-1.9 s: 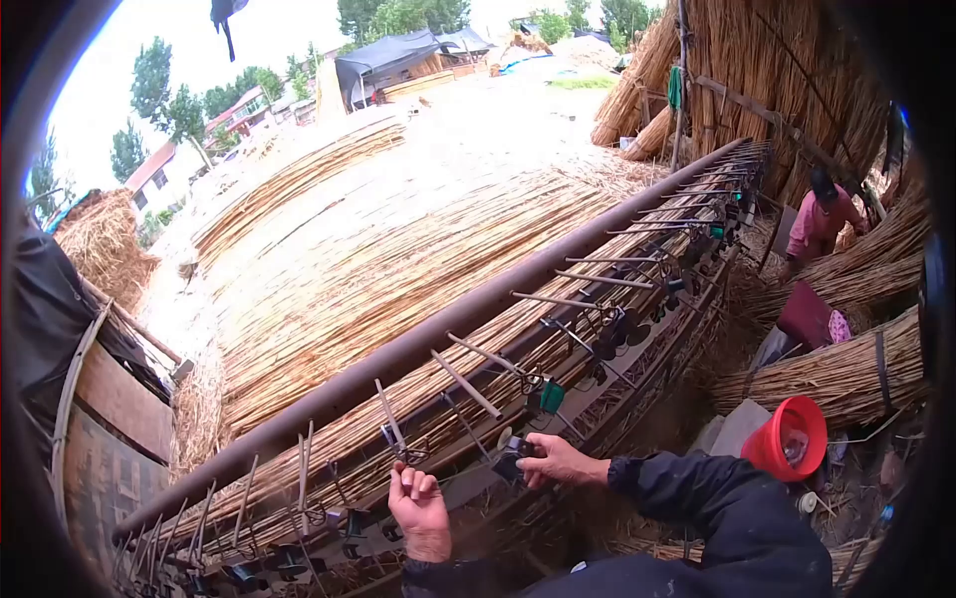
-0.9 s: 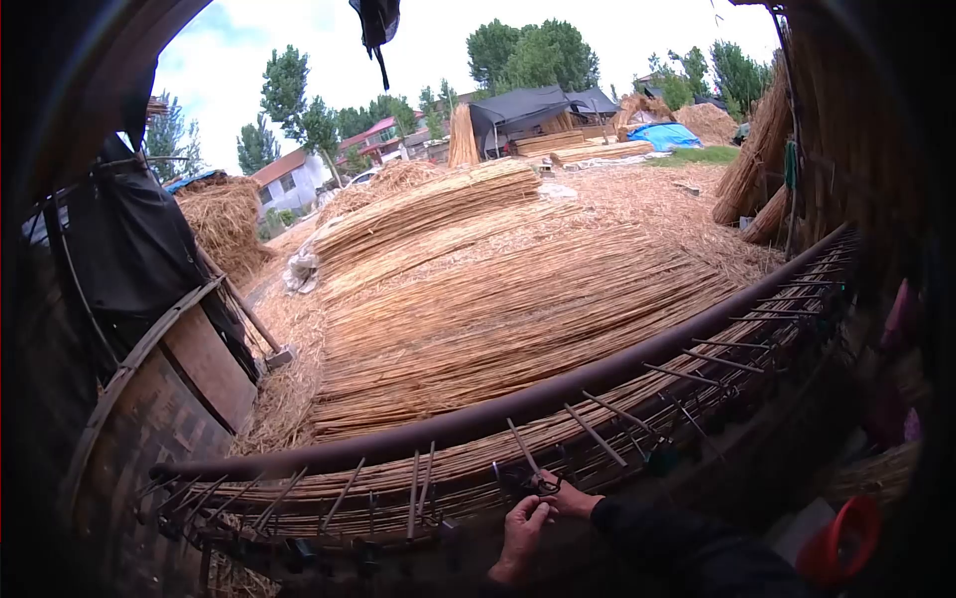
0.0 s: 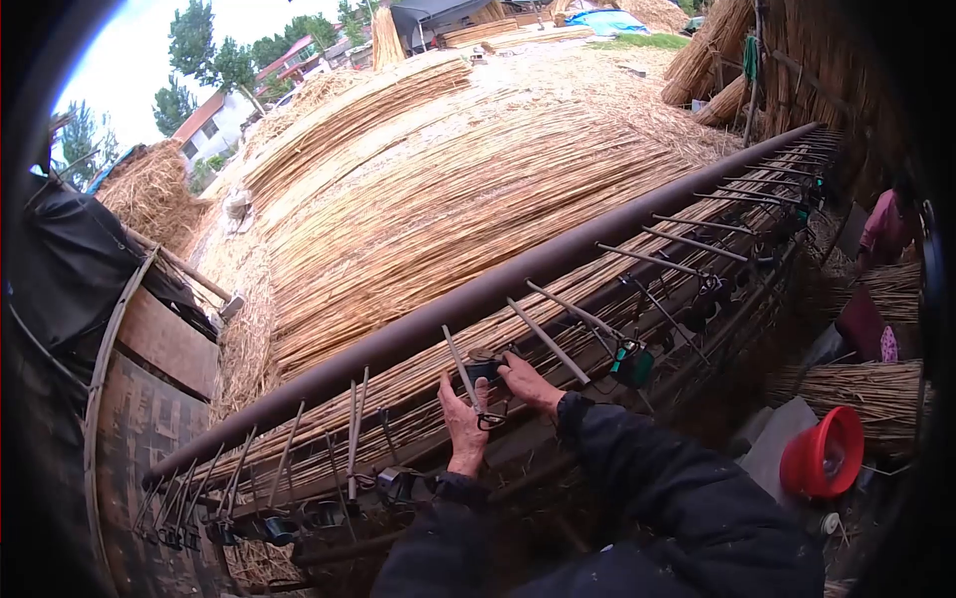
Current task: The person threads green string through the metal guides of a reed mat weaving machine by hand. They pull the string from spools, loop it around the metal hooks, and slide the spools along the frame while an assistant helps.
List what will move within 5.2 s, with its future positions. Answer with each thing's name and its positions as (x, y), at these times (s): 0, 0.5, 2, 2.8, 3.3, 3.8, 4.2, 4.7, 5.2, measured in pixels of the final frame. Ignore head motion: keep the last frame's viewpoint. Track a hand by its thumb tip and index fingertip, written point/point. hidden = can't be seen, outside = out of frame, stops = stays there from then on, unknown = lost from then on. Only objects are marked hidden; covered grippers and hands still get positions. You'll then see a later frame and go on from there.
dark twin string spool: (481, 371) (505, 425) (526, 441) (472, 380) (477, 373) (506, 387) (577, 442) (565, 464) (528, 462)
left hand: (482, 383)/(444, 373) (466, 376)/(490, 387) (490, 419)/(493, 417) (479, 409)/(487, 391) (480, 388)/(446, 376) (475, 410)/(482, 408) (473, 402)/(474, 399) (535, 458)/(542, 447) (538, 497)/(547, 491)
right hand: (501, 365)/(495, 365) (515, 409)/(479, 382) (540, 432)/(530, 427) (479, 394)/(483, 380) (496, 371)/(493, 359) (522, 383)/(517, 363) (593, 437)/(581, 412) (576, 467)/(549, 458) (519, 450)/(502, 442)

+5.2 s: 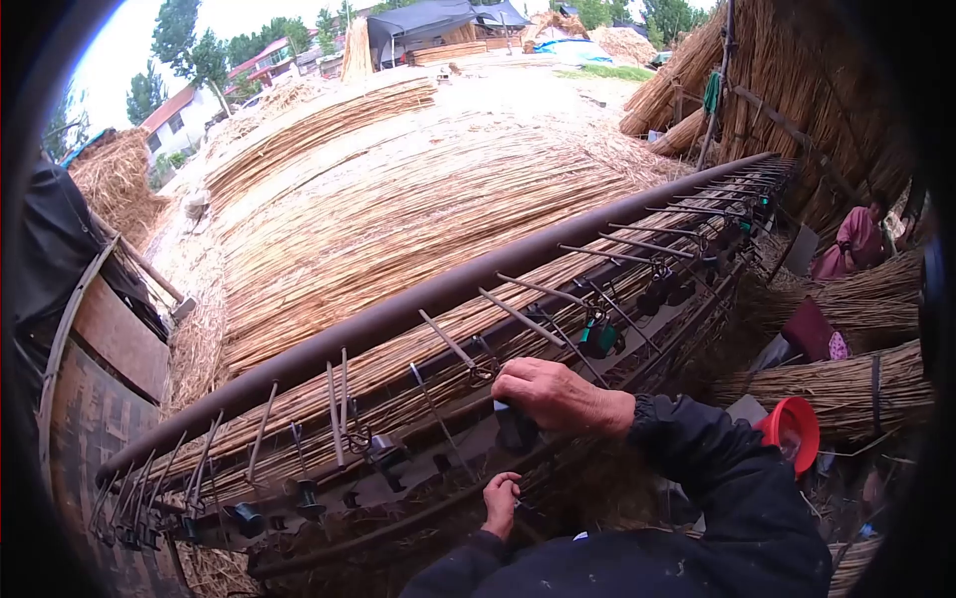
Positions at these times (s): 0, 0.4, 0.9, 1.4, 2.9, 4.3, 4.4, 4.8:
dark twin string spool: (515, 426) (502, 403) (499, 400) stops
green and dark twin string spool: (599, 335) (599, 335) (599, 335) (599, 335) (601, 343) (665, 377) (664, 377) (655, 406)
left hand: (511, 484)/(519, 476) (499, 472)/(507, 465) (519, 430)/(506, 417) (515, 390)/(518, 392) (518, 399)/(511, 392) (604, 378)/(608, 376) (611, 372)/(614, 368) (629, 395)/(636, 388)
right hand: (515, 402)/(502, 392) (503, 359)/(496, 355) (519, 405)/(510, 388) (659, 486)/(658, 482) (610, 329)/(586, 328) (667, 357)/(653, 358) (664, 353)/(653, 355) (658, 371)/(651, 372)

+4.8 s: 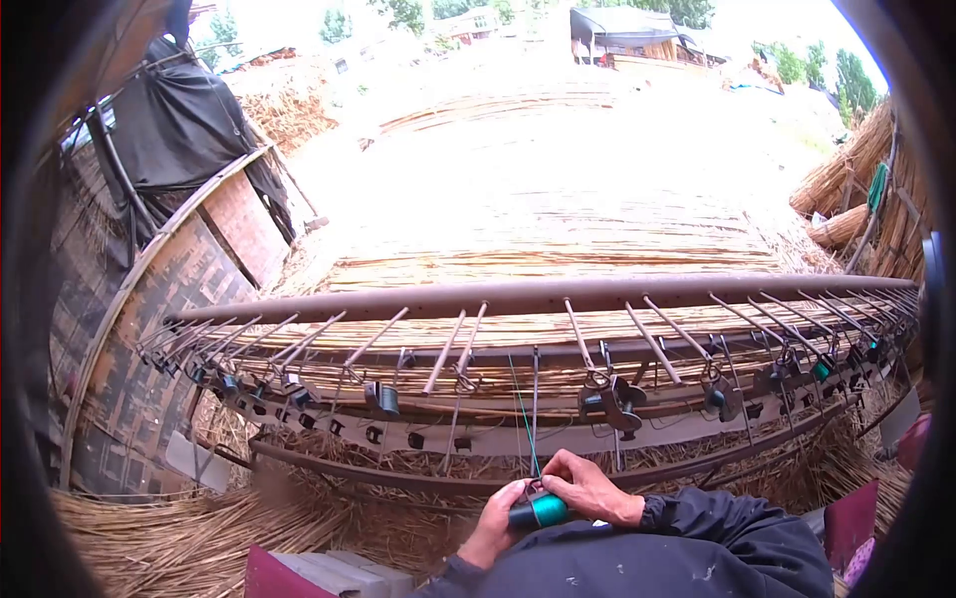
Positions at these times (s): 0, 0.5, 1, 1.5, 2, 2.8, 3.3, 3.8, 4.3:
green and dark twin string spool: (539, 511) (527, 553) (550, 529) (524, 444) (486, 366) (493, 381) (525, 389) (634, 393) (493, 478)
left hand: (520, 483)/(537, 482) (519, 513)/(536, 510) (546, 513)/(546, 453) (437, 397)/(450, 398) (475, 417)/(484, 416) (483, 365)/(468, 360) (482, 330)/(488, 339) (494, 343)/(500, 342) (500, 368)/(487, 341)
right hand: (545, 481)/(548, 477) (525, 526)/(528, 516) (542, 507)/(524, 493) (535, 447)/(528, 435) (490, 404)/(483, 382) (511, 367)/(502, 357) (533, 383)/(534, 369) (625, 402)/(613, 396) (493, 472)/(481, 479)

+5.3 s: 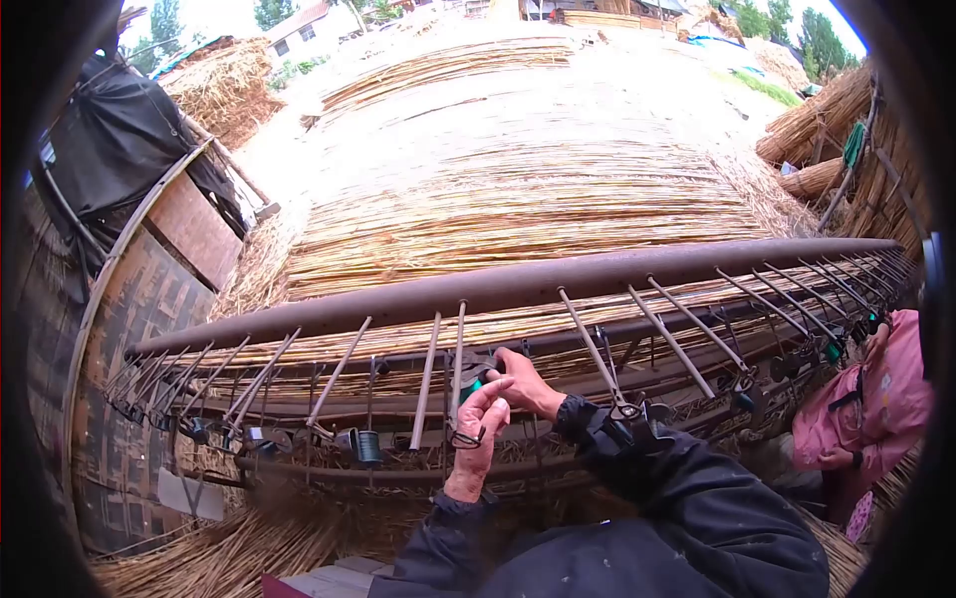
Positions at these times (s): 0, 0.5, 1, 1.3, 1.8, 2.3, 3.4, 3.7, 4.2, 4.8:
green and dark twin string spool: (478, 377) (477, 374) (509, 393) (514, 497) (489, 493) hidden (500, 452) stops
left hand: (503, 400)/(508, 384) (472, 366)/(444, 356) (474, 395)/(478, 396) (461, 392)/(463, 388) (500, 474)/(506, 464) (506, 509)/(507, 507) (503, 545)/(501, 542) (512, 546)/(514, 546) (563, 529)/(564, 524) (649, 465)/(628, 409)
right hand: (490, 374)/(494, 366) (494, 355)/(487, 344) (521, 387)/(525, 371) (525, 480)/(509, 466) (510, 464)/(501, 447) (503, 496)/(499, 480) (668, 312)/(666, 311) (653, 297)/(648, 289) (663, 353)/(663, 341) (642, 457)/(658, 403)

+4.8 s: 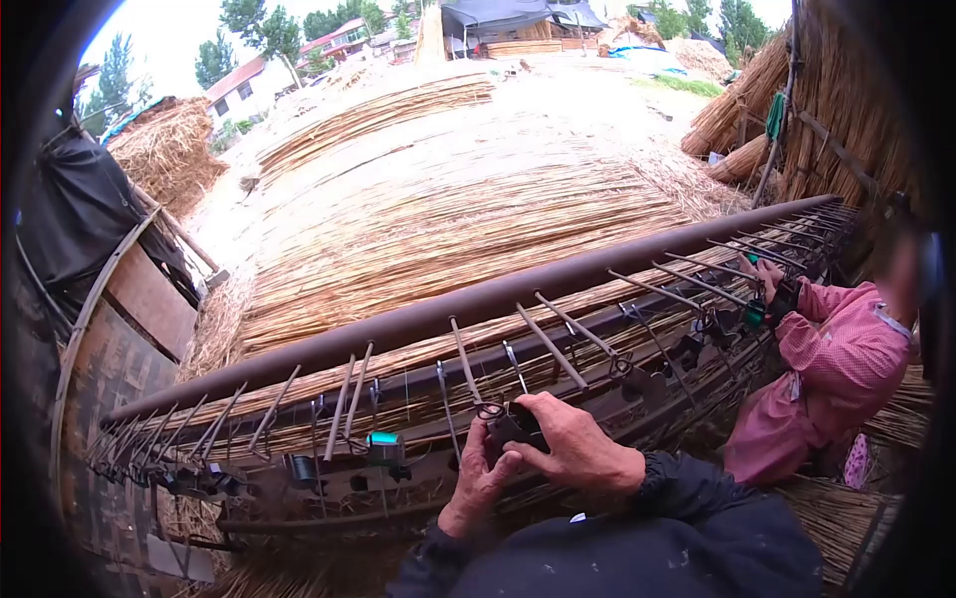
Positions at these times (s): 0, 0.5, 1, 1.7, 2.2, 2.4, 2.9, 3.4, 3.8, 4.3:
dark twin string spool: (512, 434) (550, 416) (537, 503) (518, 514) (526, 513) (521, 524) (541, 564) (567, 511) (555, 403) (447, 371)
left hand: (518, 456)/(503, 410) (555, 405)/(568, 399) (548, 490)/(569, 489) (511, 499)/(531, 490) (505, 497)/(529, 501) (503, 492)/(531, 499) (533, 518)/(555, 515) (566, 516)/(584, 451) (496, 429)/(505, 426) (450, 400)/(456, 399)
right hand: (513, 450)/(518, 399) (509, 346)/(537, 317) (525, 417)/(543, 383) (519, 485)/(519, 471) (535, 470)/(534, 471) (533, 494)/(538, 496) (552, 532)/(547, 522) (571, 510)/(565, 502) (558, 402)/(560, 394) (466, 406)/(454, 378)

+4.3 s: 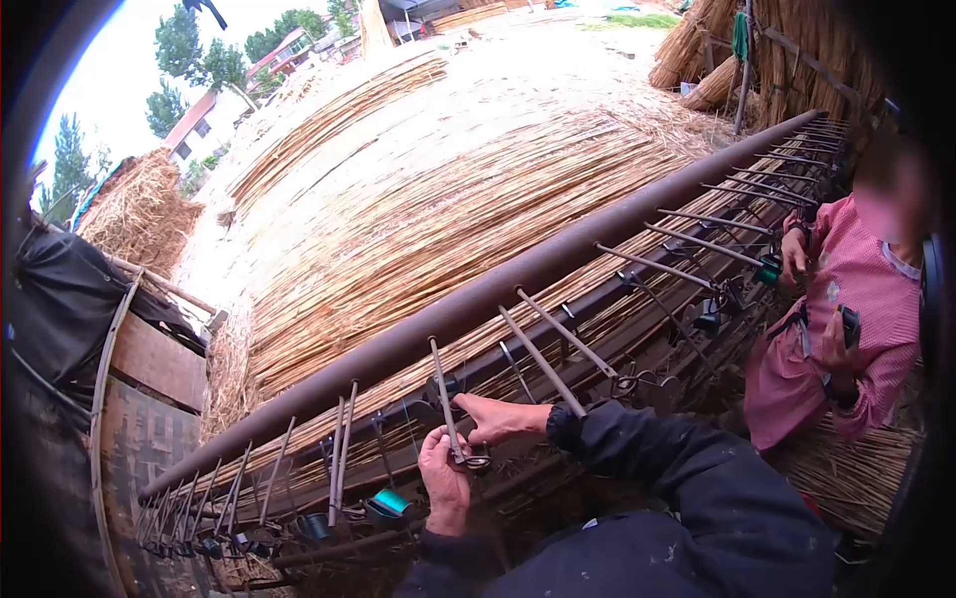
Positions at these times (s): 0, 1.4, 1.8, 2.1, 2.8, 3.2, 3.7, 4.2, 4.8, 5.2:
dark twin string spool: (438, 398) (531, 393) (603, 371) (592, 417) (553, 510) (445, 416) (454, 405) (457, 372) (443, 383) (471, 404)
left hand: (444, 433)/(451, 429) (447, 351)/(457, 356) (462, 363)/(473, 354) (463, 354)/(466, 346) (468, 365)/(454, 357) (480, 454)/(482, 447) (454, 422)/(459, 412) (469, 410)/(466, 403) (429, 386)/(422, 381) (434, 390)/(456, 380)
right hand: (464, 431)/(446, 403) (532, 380)/(520, 363) (612, 360)/(604, 357) (604, 403)/(594, 403) (549, 500)/(528, 496) (450, 417)/(453, 401) (466, 422)/(465, 397) (457, 373)/(469, 363) (470, 380)/(458, 368) (475, 389)/(461, 382)

